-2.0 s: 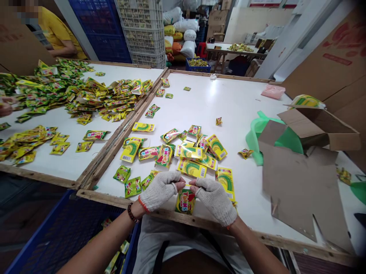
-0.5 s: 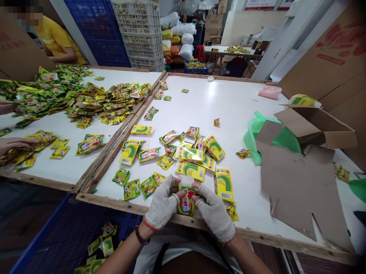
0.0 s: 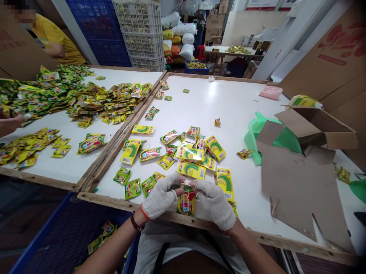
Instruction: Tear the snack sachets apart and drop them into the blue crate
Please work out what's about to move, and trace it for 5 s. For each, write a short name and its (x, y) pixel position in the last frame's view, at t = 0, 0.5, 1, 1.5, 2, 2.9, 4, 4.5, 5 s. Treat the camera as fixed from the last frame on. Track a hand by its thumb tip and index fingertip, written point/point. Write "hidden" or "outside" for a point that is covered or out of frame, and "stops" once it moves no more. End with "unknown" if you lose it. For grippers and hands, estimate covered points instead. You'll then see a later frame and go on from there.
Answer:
yellow-green snack box: (186, 200) (186, 203) (185, 205) (160, 213) hidden hidden hidden hidden hidden
yellow-green snack box: (190, 154) (190, 154) (190, 154) (190, 154) (197, 160) (192, 201) (92, 247) hidden hidden
yellow-green snack box: (192, 170) (192, 170) (192, 170) (192, 170) (192, 170) (192, 170) (187, 170) (189, 194) (191, 201)
left hand: (185, 189)/(186, 184) (184, 193)/(184, 199) (180, 201)/(185, 194) (175, 163)/(178, 149) (195, 167)/(192, 161) (189, 189)/(190, 182) (145, 207)/(147, 199) (190, 186)/(182, 176) (188, 188)/(189, 181)
right hand: (196, 189)/(189, 183) (196, 197)/(187, 191) (198, 201)/(187, 193) (178, 203)/(171, 199) (204, 174)/(197, 162) (200, 190)/(197, 180) (189, 179)/(186, 165) (196, 190)/(197, 179) (198, 189)/(197, 190)

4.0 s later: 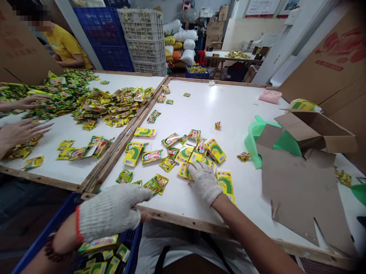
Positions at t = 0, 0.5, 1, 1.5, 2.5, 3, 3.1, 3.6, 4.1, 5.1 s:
yellow-green snack box: (188, 172) (190, 195) (192, 203) (192, 204) hidden hidden hidden hidden hidden hidden
yellow-green snack box: (203, 161) (203, 161) (203, 161) (203, 161) (195, 173) (192, 190) (192, 191) (190, 202) (196, 208) hidden
left hand: (148, 207)/(150, 199) (191, 187)/(184, 177) (189, 189)/(190, 182) (191, 186)/(191, 189) (183, 184)/(189, 173) (192, 186)/(186, 182) (192, 188)/(186, 179) (190, 197)/(192, 190) (195, 189)/(195, 192) (148, 204)/(156, 194)
right hand: (190, 180)/(187, 167) (197, 191)/(198, 181) (199, 190)/(198, 192) (198, 188)/(195, 188) (202, 180)/(196, 168) (203, 185)/(207, 180) (202, 186)/(204, 180) (201, 195)/(199, 188) (204, 190)/(198, 189) (215, 185)/(225, 165)

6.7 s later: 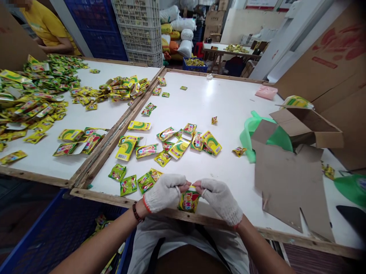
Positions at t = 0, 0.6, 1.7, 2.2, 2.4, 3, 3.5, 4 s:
yellow-green snack box: (212, 143) (209, 141) (192, 200) (190, 200) (190, 202) (79, 253) hidden hidden
yellow-green snack box: (197, 142) (197, 142) (197, 142) (197, 142) (197, 142) (199, 141) (196, 171) (191, 198)
right hand: (199, 188)/(192, 187) (206, 153)/(209, 138) (203, 190)/(199, 186) (199, 183)/(194, 183) (202, 190)/(195, 187) (198, 146)/(206, 134) (197, 176)/(197, 165) (199, 192)/(197, 183)

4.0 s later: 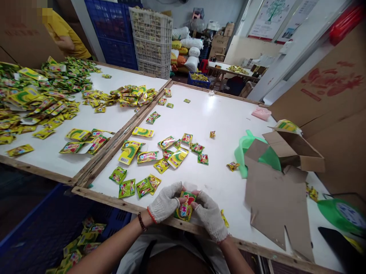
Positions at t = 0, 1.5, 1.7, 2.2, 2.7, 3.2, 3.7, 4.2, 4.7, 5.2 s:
yellow-green snack box: (185, 205) (92, 242) hidden hidden hidden hidden hidden hidden hidden hidden
yellow-green snack box: (178, 158) (178, 158) (176, 157) (186, 194) (183, 207) (183, 208) (181, 208) (181, 206) stops
left hand: (185, 197)/(186, 192) (144, 204)/(141, 201) (154, 185)/(157, 181) (184, 191)/(181, 182) (183, 194)/(183, 191) (182, 191)/(183, 193) (182, 199)/(184, 197) (180, 200)/(180, 189) stops
right hand: (193, 201)/(192, 193) (183, 174)/(182, 161) (174, 166)/(173, 154) (199, 180)/(196, 180) (194, 194)/(191, 190) (191, 193)/(188, 192) (189, 200)/(184, 196) (191, 201)/(181, 195) (186, 196)/(181, 195) (188, 197)/(179, 195)

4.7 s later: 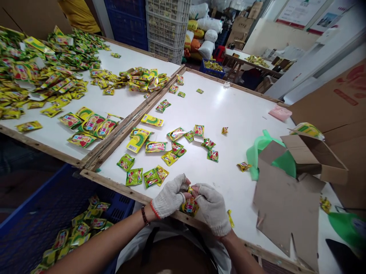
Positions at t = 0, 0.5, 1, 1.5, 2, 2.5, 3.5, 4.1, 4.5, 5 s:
yellow-green snack box: (190, 202) (189, 202) (147, 216) hidden hidden hidden hidden hidden hidden hidden
yellow-green snack box: (199, 132) (199, 132) (199, 132) (202, 139) (194, 201) (198, 204) (199, 208) hidden hidden hidden
yellow-green snack box: (137, 140) (137, 140) (137, 140) (137, 140) (137, 140) (137, 140) (137, 140) (137, 138) (191, 181) (190, 198)
left hand: (189, 195)/(189, 186) (189, 195)/(189, 187) (162, 199)/(165, 202) (190, 182)/(189, 160) (194, 190)/(190, 177) (199, 196)/(198, 191) (200, 200)/(198, 205) (147, 144)/(139, 133) (196, 186)/(199, 179) (191, 192)/(194, 185)
right hand: (196, 193)/(190, 191) (198, 194)/(188, 190) (205, 160)/(204, 152) (205, 143)/(204, 145) (199, 193)/(204, 190) (209, 198)/(205, 196) (210, 206)/(203, 196) (170, 202)/(166, 193) (196, 182)/(194, 173) (203, 197)/(202, 187)

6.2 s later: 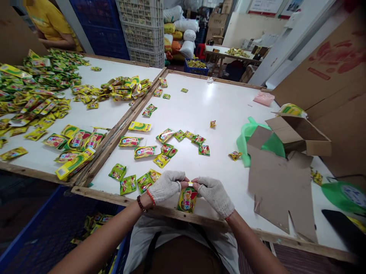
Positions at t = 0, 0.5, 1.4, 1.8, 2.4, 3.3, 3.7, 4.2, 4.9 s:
yellow-green snack box: (145, 152) (145, 152) (184, 186) (184, 198) (182, 198) hidden hidden hidden hidden
yellow-green snack box: (165, 135) (165, 135) (165, 135) (165, 135) (165, 135) (166, 134) (185, 178) (184, 199) (182, 199)
left hand: (188, 184)/(189, 187) (183, 194)/(189, 196) (184, 180)/(181, 171) (184, 188)/(186, 188) (182, 183)/(180, 187) (165, 140)/(163, 133) (185, 183)/(179, 170) (183, 188)/(184, 184) (182, 184)/(180, 188)
right hand: (195, 183)/(190, 185) (198, 197)/(191, 190) (193, 182)/(193, 172) (193, 187)/(190, 185) (191, 185)/(186, 184) (175, 196)/(171, 187) (188, 178)/(186, 172) (193, 190)/(191, 188) (192, 186)/(187, 186)

